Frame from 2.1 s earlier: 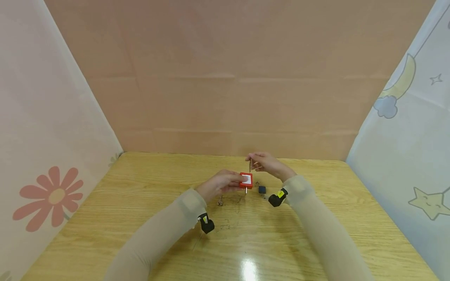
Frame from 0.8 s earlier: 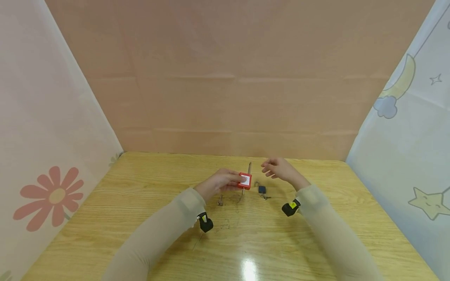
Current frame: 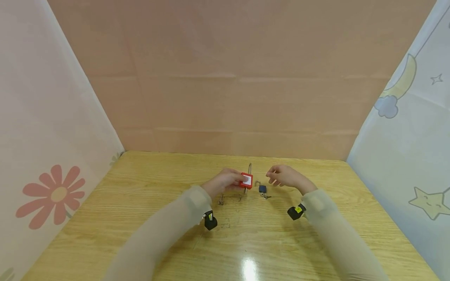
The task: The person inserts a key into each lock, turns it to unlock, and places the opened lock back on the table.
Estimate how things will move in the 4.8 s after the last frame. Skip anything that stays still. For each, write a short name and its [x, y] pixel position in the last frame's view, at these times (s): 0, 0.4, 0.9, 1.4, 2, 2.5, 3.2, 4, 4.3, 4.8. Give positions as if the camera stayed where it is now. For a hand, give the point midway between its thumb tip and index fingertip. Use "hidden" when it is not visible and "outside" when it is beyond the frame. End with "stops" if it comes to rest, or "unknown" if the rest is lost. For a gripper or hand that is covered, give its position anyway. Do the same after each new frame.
bunch of silver keys: [221, 201] [221, 201] [221, 201] [221, 201] [221, 201] [221, 201] [220, 200] [221, 195] [229, 195] [240, 200]
left hand: [251, 179] [253, 185] [249, 185] [247, 187] [242, 183] [225, 171] stops
right hand: [271, 176] [271, 175] [270, 175] [271, 176] [271, 175] [270, 179] [224, 203] [225, 196] [232, 190] [243, 199]

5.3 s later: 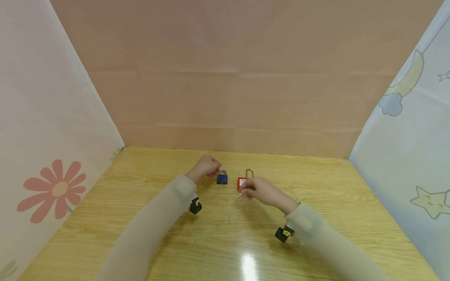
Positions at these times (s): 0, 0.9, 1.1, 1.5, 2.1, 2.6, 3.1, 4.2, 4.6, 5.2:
larger blue padlock: [222, 179] [222, 179] [222, 179] [222, 179] [224, 181] [225, 181] [229, 177] [236, 172] stops
bunch of silver keys: [240, 195] [242, 189] [243, 192] [242, 193] [241, 194] [241, 194] [240, 194] [238, 189] [238, 188] [238, 185]
left hand: [223, 167] [224, 168] [224, 168] [220, 171] [228, 180] [231, 182] [236, 177] [240, 172] stops

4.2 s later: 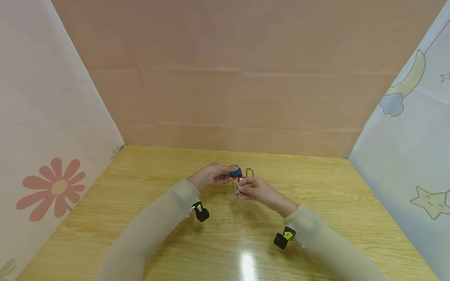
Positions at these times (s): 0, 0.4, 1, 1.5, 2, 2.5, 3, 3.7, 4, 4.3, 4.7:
right hand: [243, 190] [243, 190] [241, 186] [242, 185] [242, 186] [243, 183] [247, 180] [243, 182] stops

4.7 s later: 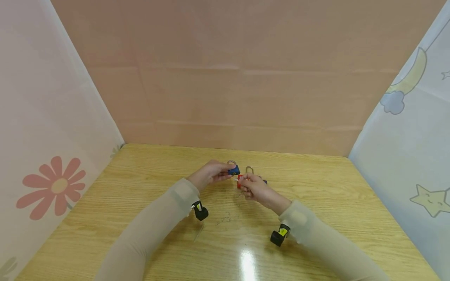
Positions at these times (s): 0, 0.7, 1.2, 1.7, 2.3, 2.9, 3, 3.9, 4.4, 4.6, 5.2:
right hand: [243, 183] [241, 183] [242, 186] [240, 182] [239, 181] [239, 180] [239, 181] [241, 175] [237, 183] [241, 180] [243, 162]

